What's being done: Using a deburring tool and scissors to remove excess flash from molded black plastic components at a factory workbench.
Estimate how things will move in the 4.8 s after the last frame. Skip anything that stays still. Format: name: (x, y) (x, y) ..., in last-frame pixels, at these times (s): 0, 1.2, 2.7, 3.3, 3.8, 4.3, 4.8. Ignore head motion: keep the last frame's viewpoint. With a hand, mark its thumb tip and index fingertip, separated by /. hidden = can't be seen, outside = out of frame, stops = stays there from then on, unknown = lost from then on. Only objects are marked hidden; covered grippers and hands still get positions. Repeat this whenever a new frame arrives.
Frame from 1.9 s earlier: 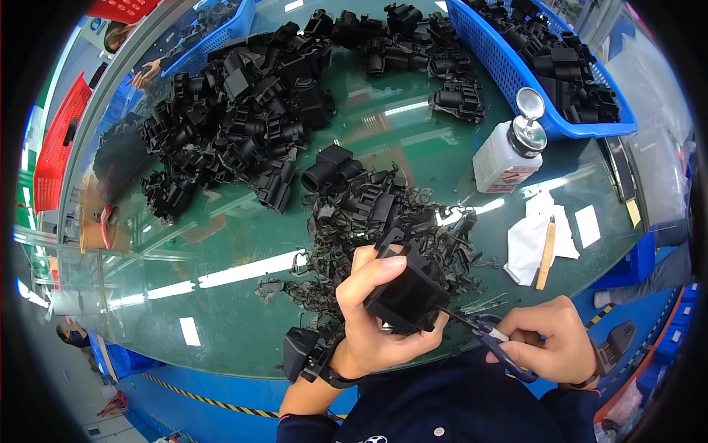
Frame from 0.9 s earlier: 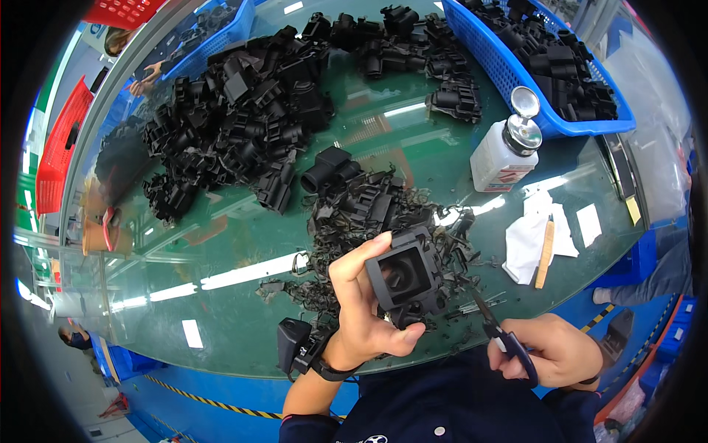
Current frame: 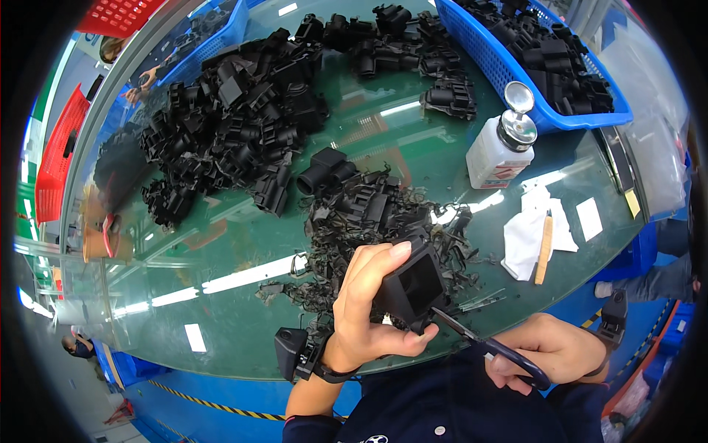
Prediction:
black molded plastic housing: (412, 284) (416, 286) (423, 294) (425, 300) (427, 305) (436, 307) (434, 293)
blue-handled scissors: (492, 347) (495, 349) (489, 356) (486, 359) (483, 360) (486, 365) (493, 356)
left hand: (439, 325)/(398, 247) (432, 326)/(397, 241) (420, 345)/(412, 244) (412, 346)/(422, 248) (407, 342)/(430, 250) (405, 342)/(433, 244) (410, 326)/(430, 234)
right hand: (495, 364)/(491, 382) (500, 360)/(486, 375) (494, 364)/(483, 377) (492, 370)/(482, 376) (488, 371)/(484, 375) (493, 382)/(498, 372) (495, 379)/(487, 378)

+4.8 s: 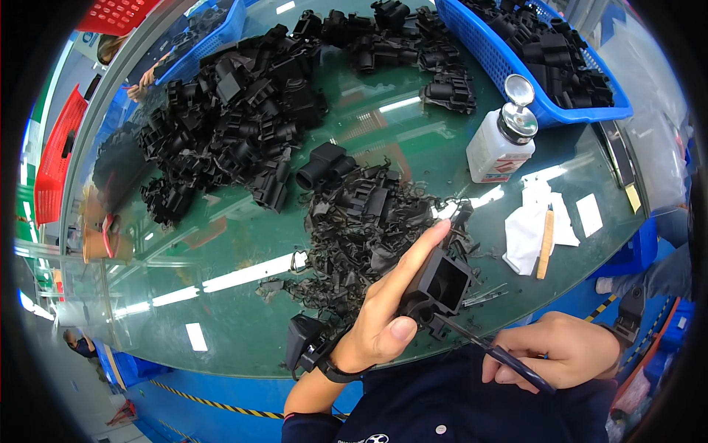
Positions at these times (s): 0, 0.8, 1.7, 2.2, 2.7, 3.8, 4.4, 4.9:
blue-handled scissors: (496, 351) (498, 340) (498, 340) (498, 341) (498, 342) (494, 345) (492, 350) (543, 314)
left hand: (412, 320)/(430, 228) (426, 317)/(428, 223) unknown
right hand: (498, 375)/(490, 373) (502, 350)/(489, 365) (504, 352)/(492, 366) (503, 352)/(492, 365) (504, 353)/(496, 365) (501, 356)/(507, 355) (496, 360)/(502, 354) (536, 321)/(532, 317)

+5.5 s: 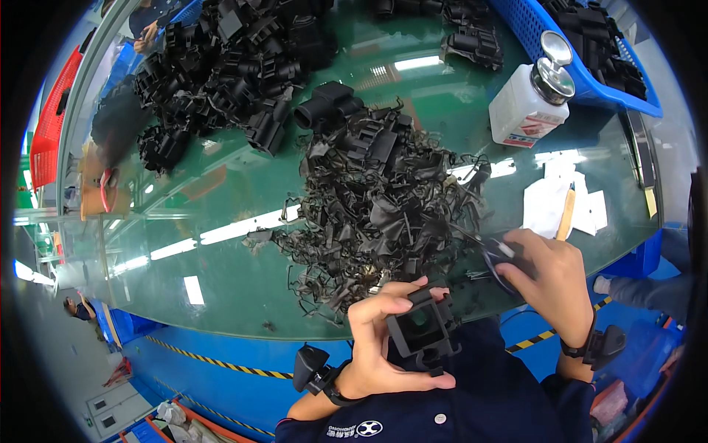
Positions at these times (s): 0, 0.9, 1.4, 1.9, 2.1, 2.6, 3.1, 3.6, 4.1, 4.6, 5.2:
black molded plastic housing: (421, 330) (399, 324) (418, 325) (404, 321) (401, 322) (394, 318) (392, 317) (394, 318) (399, 319) (406, 325) (403, 319)
blue-handled scissors: (494, 255) (484, 220) (494, 231) (517, 329) (497, 359) (489, 361) (483, 360) (482, 358) (483, 359) (500, 229) (499, 220)
metal tweezers: (477, 276) (477, 276) (477, 276) (477, 276) (477, 276) (477, 276) (477, 276) (477, 276) (477, 276) (477, 276) (489, 288)
left hand: (451, 383)/(403, 300) (424, 403)/(377, 285) (436, 379)/(399, 281) (440, 371)/(384, 281) (441, 367)/(381, 284) (435, 346)/(364, 287) (434, 340)/(359, 292) (433, 343)/(353, 284) (436, 353)/(372, 283) (443, 373)/(388, 287) (423, 400)/(392, 277)
right hand: (506, 266)/(514, 243) (499, 281)/(502, 263) (522, 249)/(527, 231) (528, 356)/(517, 307) (517, 382)/(497, 345) (512, 380)/(490, 350) (503, 382)/(484, 350) (498, 378)/(489, 350) (505, 379)/(489, 351) (517, 252)/(518, 223) (500, 287)/(499, 273)

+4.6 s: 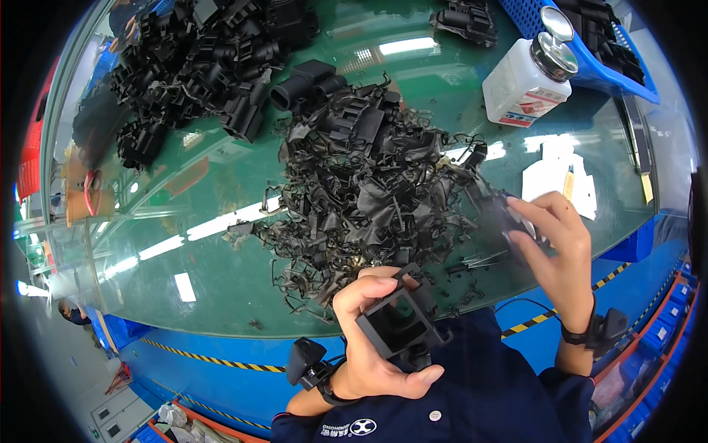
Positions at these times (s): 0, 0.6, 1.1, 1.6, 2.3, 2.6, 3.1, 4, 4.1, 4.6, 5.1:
black molded plastic housing: (403, 321) (399, 315) (414, 327) (432, 331) (442, 335) (439, 333) (444, 336) (445, 335) (444, 335) (446, 340) (452, 343)
metal tweezers: (488, 260) (503, 280) (516, 298) (458, 368) (465, 370) (456, 371) (492, 364) (461, 378) (456, 376) (461, 379) (469, 383)
left hand: (444, 370)/(381, 280) (426, 402)/(385, 268) (431, 410)/(404, 276) (447, 407)/(426, 280) (449, 407)/(442, 281) (449, 404)/(441, 281) (448, 407)/(450, 283) (448, 402)/(445, 284) (449, 404)/(446, 285) (446, 406)/(450, 291) (444, 416)/(457, 293)
right hand: (517, 237)/(518, 206) (501, 274)/(500, 259) (532, 329)/(519, 306) (482, 384)/(470, 388) (490, 388)/(484, 386) (486, 383)/(476, 391) (512, 384)/(512, 378) (493, 390)/(488, 393) (488, 392)/(481, 398) (491, 393)/(474, 395) (495, 390)/(490, 400)

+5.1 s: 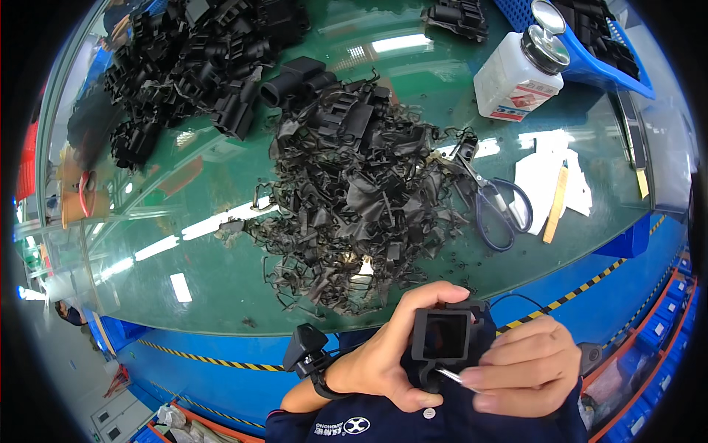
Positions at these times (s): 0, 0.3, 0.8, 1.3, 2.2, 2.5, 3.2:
metal tweezers: (462, 381) (456, 380) (483, 379) (451, 379) (458, 383) (457, 380) (491, 381)
left hand: (437, 415)/(449, 289) (440, 411)/(448, 288) (441, 407)/(442, 288) (447, 401)/(441, 286) (443, 400)/(444, 290) (447, 398)/(438, 284) (445, 398)/(431, 280)
right hand: (489, 389)/(483, 399) (485, 391)/(474, 402) (497, 388)/(499, 399) (470, 398)/(460, 406) (479, 392)/(471, 404) (477, 391)/(473, 404) (497, 396)/(507, 404)

